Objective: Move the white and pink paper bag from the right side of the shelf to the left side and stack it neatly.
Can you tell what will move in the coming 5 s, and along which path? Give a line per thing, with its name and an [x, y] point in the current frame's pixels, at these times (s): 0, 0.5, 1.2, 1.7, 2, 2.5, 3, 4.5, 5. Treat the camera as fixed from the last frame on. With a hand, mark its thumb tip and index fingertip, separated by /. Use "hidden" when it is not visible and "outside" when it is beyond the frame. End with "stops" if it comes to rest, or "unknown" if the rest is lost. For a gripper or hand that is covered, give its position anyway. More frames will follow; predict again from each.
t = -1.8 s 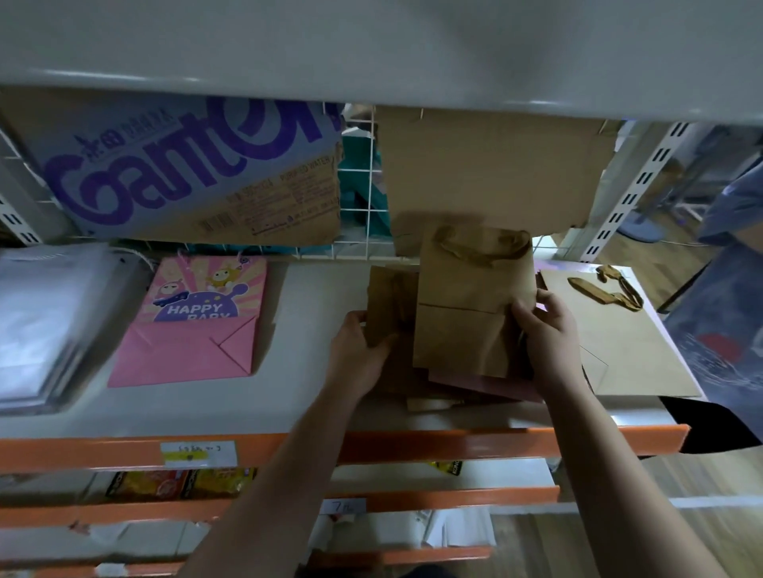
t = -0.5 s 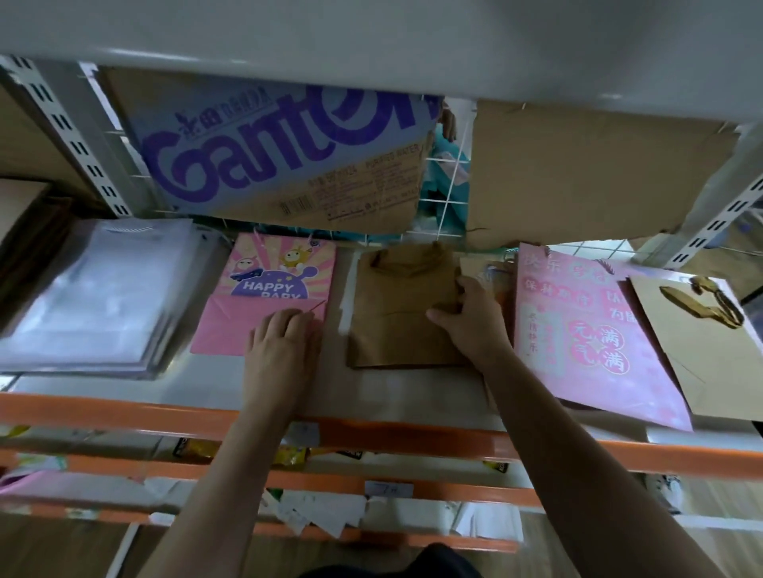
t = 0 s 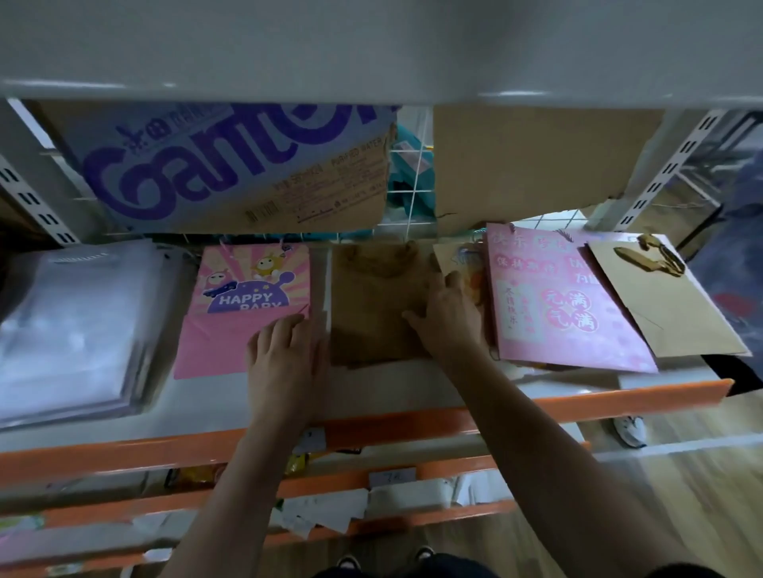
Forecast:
tan paper bag with ribbon handles: [665, 298] [665, 298] [653, 308] [658, 301] [646, 292] [556, 267] [407, 285] [385, 297] [385, 297]
pink bag with Chinese lettering: [557, 298] [557, 298] [557, 298] [555, 301] [536, 288] [451, 283] [261, 308] [524, 304] [523, 297]
left hand: [317, 340]/[304, 329] [452, 324]/[433, 312] [518, 323]/[492, 311] [548, 327]/[504, 335] [503, 300]/[486, 304] [401, 313]/[401, 302] [191, 358]/[186, 337] [503, 336]/[464, 309] [539, 370]/[487, 300]
right hand: [408, 308]/[432, 274] [576, 286]/[579, 280] [640, 313]/[707, 299] [677, 284]/[688, 302] [669, 281]/[669, 296] [586, 290]/[580, 262] [430, 283]/[436, 262] [645, 295]/[637, 282] [656, 290]/[646, 279]

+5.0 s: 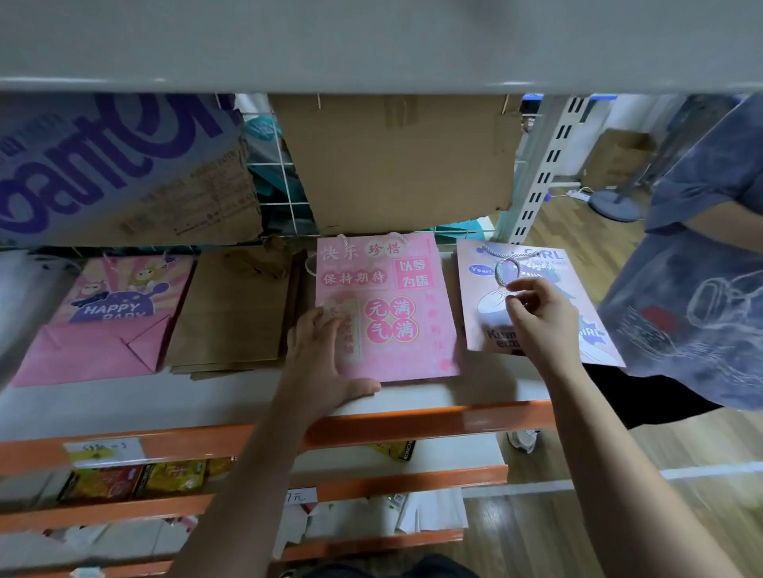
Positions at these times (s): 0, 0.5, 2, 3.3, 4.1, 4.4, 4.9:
pink bag with Chinese lettering: [384, 307] [386, 304] [387, 369] [387, 369] hidden hidden hidden
white and pink anime girl bag: [533, 300] [520, 304] [381, 294] [280, 306] hidden hidden hidden
left hand: [381, 383]/[341, 311] [362, 333]/[330, 304] [304, 329]/[303, 306] outside outside outside outside
right hand: [514, 301]/[505, 290] [530, 322]/[577, 327] [429, 309]/[454, 329] [35, 380]/[40, 353] outside outside outside

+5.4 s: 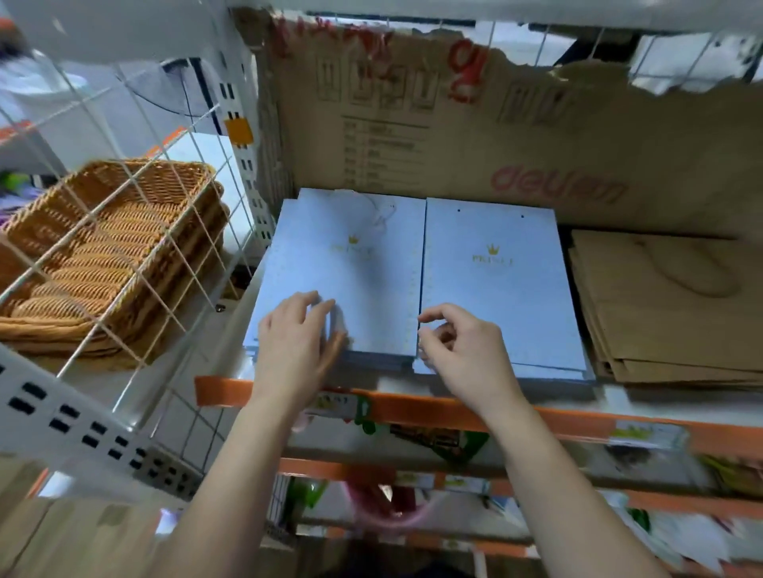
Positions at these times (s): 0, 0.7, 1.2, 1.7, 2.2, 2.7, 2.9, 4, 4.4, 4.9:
stack of blue Prince bags: [346, 274] [346, 273] [343, 274] [340, 272] [346, 273] [339, 273] [334, 272] [332, 274] [325, 275] [325, 275]
left hand: [339, 329]/[328, 309] [320, 354]/[286, 298] [275, 357]/[275, 286] [266, 350]/[260, 305] [287, 245]/[284, 253] [289, 255]/[264, 265] [305, 332]/[270, 296] [289, 352]/[259, 271] [469, 356]/[442, 290] [469, 376]/[445, 329]
right hand: [425, 329]/[416, 324] [383, 359]/[413, 317] [371, 367]/[410, 312] [370, 363]/[406, 307] [378, 257]/[392, 251] [348, 272]/[415, 255] [335, 367]/[413, 292] [382, 358]/[416, 308] [547, 363]/[579, 330] [545, 382]/[569, 330]

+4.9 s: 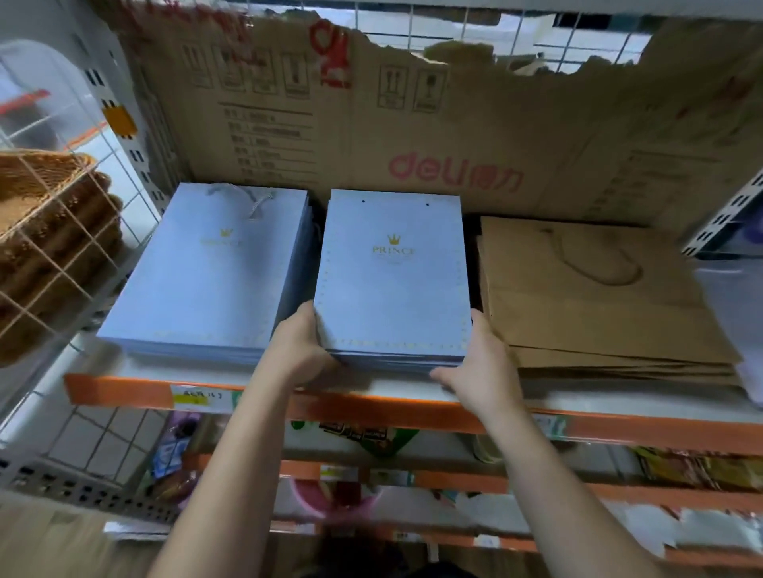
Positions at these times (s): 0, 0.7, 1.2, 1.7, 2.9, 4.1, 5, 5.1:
stack of large brown bags: [602, 298] [602, 298] [602, 298] [602, 298] [602, 298] [540, 290] stops
left hand: [346, 368]/[330, 321] [355, 276]/[329, 273] [357, 270]/[340, 284] [354, 267]/[335, 277] [348, 312]/[340, 268] [530, 364]/[488, 286] [507, 354]/[498, 322] [504, 348]/[498, 323]
right hand: [427, 373]/[455, 320] [438, 260]/[460, 273] [448, 255]/[461, 276] [431, 262]/[452, 272] [496, 344]/[498, 306] [691, 383]/[713, 312] [682, 371]/[710, 305] [675, 373]/[701, 311]

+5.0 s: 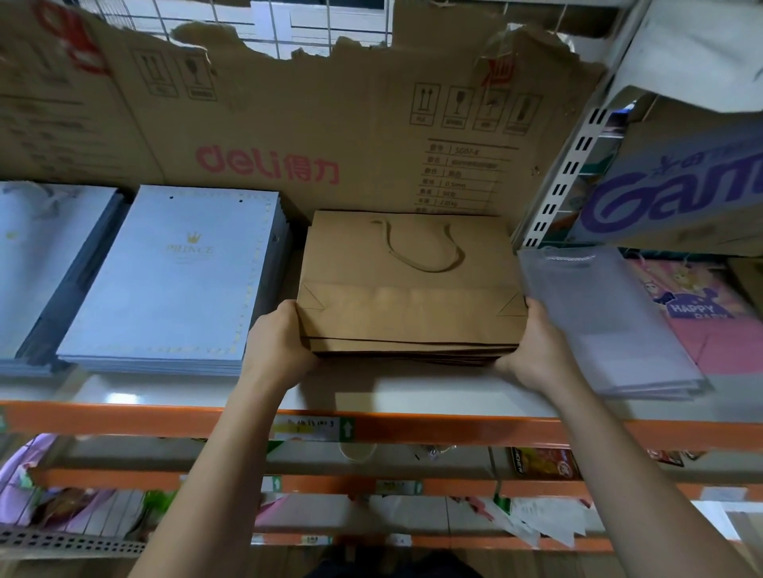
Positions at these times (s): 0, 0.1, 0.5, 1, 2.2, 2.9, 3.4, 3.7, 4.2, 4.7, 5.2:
stack of large brown bags: [411, 284] [411, 282] [409, 281] [403, 281] [401, 279] [409, 292] [404, 284] [408, 282] [372, 282] stops
stack of translucent white bags: [606, 319] [606, 319] [606, 319] [606, 319] [606, 319] [606, 319] [606, 319] [606, 319] [606, 319] [579, 318] [567, 318]
left hand: [308, 354]/[299, 322] [307, 348]/[296, 322] [321, 347]/[298, 316] [299, 340]/[286, 319] [319, 353]/[283, 296] [360, 255]/[340, 229] [335, 327]/[290, 271] [310, 353]/[287, 311] [391, 303]/[369, 249] [601, 351]/[573, 318] [589, 385]/[540, 313]
right hand: [492, 365]/[526, 297] [486, 367]/[520, 303] [478, 374]/[505, 322] [476, 370]/[505, 309] [476, 372]/[516, 294] [452, 258]/[466, 237] [459, 321]/[501, 273] [473, 364]/[497, 334] [539, 349]/[547, 310] [672, 363]/[675, 339] [651, 396]/[656, 329]

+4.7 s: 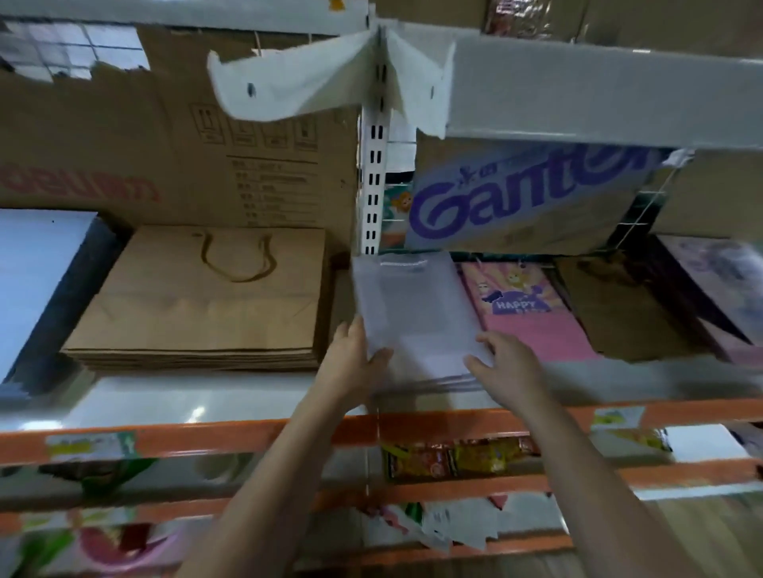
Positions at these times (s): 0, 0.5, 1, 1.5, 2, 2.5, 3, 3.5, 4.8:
tan paper bag with ribbon handles: [622, 306] [622, 306] [622, 306] [622, 306] [622, 306] [622, 306] [609, 308] [612, 306] [671, 302]
white and pink anime girl bag: [725, 286] [725, 286] [725, 286] [725, 286] [725, 286] [725, 286] [725, 286] [725, 286] [690, 301]
pink Happy Baby bag: [525, 310] [525, 310] [525, 310] [525, 310] [521, 311] [504, 307] [507, 305] stops
stack of translucent white bags: [417, 319] [409, 319] [406, 320] [403, 318] [389, 321] stops
left hand: [390, 348]/[376, 319] [391, 382]/[354, 316] [377, 375]/[356, 319] [408, 374]/[368, 308] [530, 351]/[511, 304] [503, 351]/[493, 328] [599, 339]/[579, 300] [635, 354]/[594, 309] [755, 369]/[723, 314]
right hand: [464, 355]/[477, 333] [449, 388]/[463, 325] [445, 385]/[455, 331] [454, 370]/[465, 328] [559, 359]/[563, 327] [556, 350]/[551, 328] [657, 330]/[656, 323] [663, 358]/[653, 317] outside

